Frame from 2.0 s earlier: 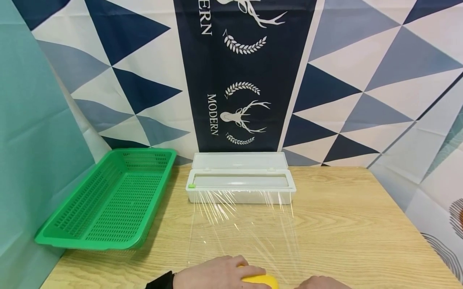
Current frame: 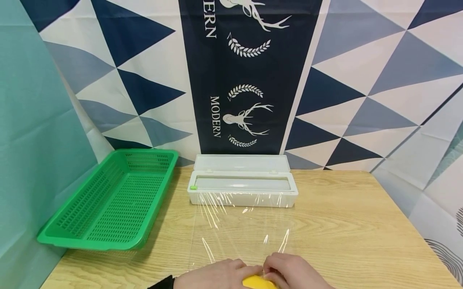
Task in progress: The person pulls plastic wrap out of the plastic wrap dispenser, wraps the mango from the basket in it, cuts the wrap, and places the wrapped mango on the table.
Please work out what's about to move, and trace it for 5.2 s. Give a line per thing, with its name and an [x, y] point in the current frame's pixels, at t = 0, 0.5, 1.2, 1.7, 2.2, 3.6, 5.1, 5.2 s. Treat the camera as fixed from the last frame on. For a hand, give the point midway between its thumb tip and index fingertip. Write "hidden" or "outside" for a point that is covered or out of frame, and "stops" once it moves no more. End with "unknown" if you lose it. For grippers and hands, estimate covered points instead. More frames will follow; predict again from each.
yellow mango: [257, 283] [254, 282] [253, 280] [254, 286] [252, 286] [239, 281] stops
right hand: [272, 276] [270, 281] outside outside outside stops

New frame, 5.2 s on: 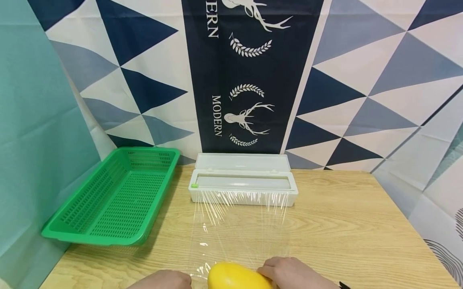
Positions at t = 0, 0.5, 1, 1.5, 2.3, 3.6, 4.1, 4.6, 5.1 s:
yellow mango: [238, 279] [239, 279] [238, 279] [238, 279] [238, 278] [240, 276] [240, 273] [240, 268] [239, 260]
sheet of clear plastic wrap: [241, 238] [241, 239] [242, 238] [243, 237] [242, 237] [242, 235] [242, 234] [242, 232] [242, 229]
left hand: outside outside [202, 282] [220, 269] [227, 267] [231, 268] [230, 274] [231, 269] [232, 262]
right hand: [261, 288] outside outside outside outside outside [266, 280] [267, 270] [269, 246]

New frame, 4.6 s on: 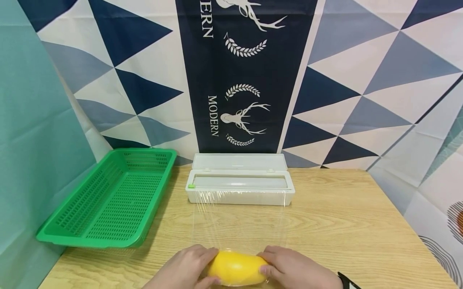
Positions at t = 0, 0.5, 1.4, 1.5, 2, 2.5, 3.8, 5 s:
yellow mango: [238, 268] [237, 260] [238, 252] [238, 252] [239, 255] [240, 255] [241, 251] [238, 244]
sheet of clear plastic wrap: [239, 232] [239, 228] [240, 225] [240, 226] [241, 226] [241, 226] [241, 225] [240, 221]
left hand: [229, 269] [229, 262] [228, 252] [229, 251] [231, 251] [232, 241] [239, 253] [239, 246]
right hand: [264, 269] [266, 245] [270, 241] [272, 239] [261, 253] [262, 253] [262, 245] [254, 247]

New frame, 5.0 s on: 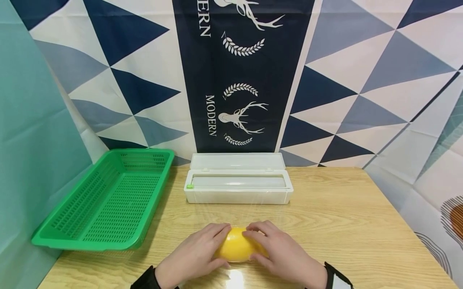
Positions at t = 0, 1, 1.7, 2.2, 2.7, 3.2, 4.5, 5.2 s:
yellow mango: [237, 244] [237, 239] [237, 238] [238, 237] [239, 237] [240, 234] [240, 230] [240, 227]
left hand: [238, 245] [236, 238] [234, 237] [233, 236] [240, 244] [237, 238] [237, 232] [235, 227]
right hand: [253, 247] [255, 241] [255, 240] [255, 239] [254, 238] [254, 233] [260, 232] [261, 230]

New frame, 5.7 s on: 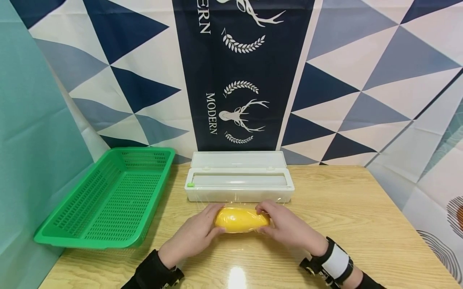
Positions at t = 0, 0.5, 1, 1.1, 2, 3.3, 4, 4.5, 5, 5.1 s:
yellow mango: [240, 220] [240, 220] [239, 215] [239, 214] [240, 209] stops
left hand: [234, 216] [234, 220] [232, 214] [232, 213] [234, 206] [234, 202] [231, 206] [227, 207] stops
right hand: [265, 222] [264, 220] [262, 215] [262, 214] [262, 205] [261, 199] stops

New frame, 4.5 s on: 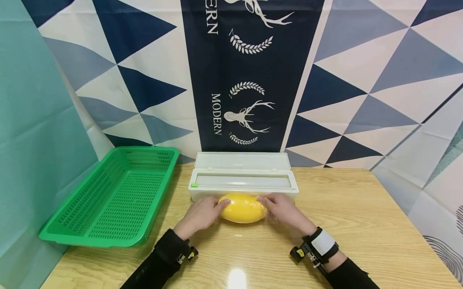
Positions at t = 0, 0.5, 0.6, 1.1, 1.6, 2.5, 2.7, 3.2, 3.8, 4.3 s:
left hand: [231, 209] [229, 209] [229, 209] [242, 206] [243, 211] [244, 210] [244, 210] [241, 211] [241, 208] [241, 205]
right hand: [265, 202] [265, 202] [265, 202] [264, 203] [270, 204] [256, 211] [258, 210] stops

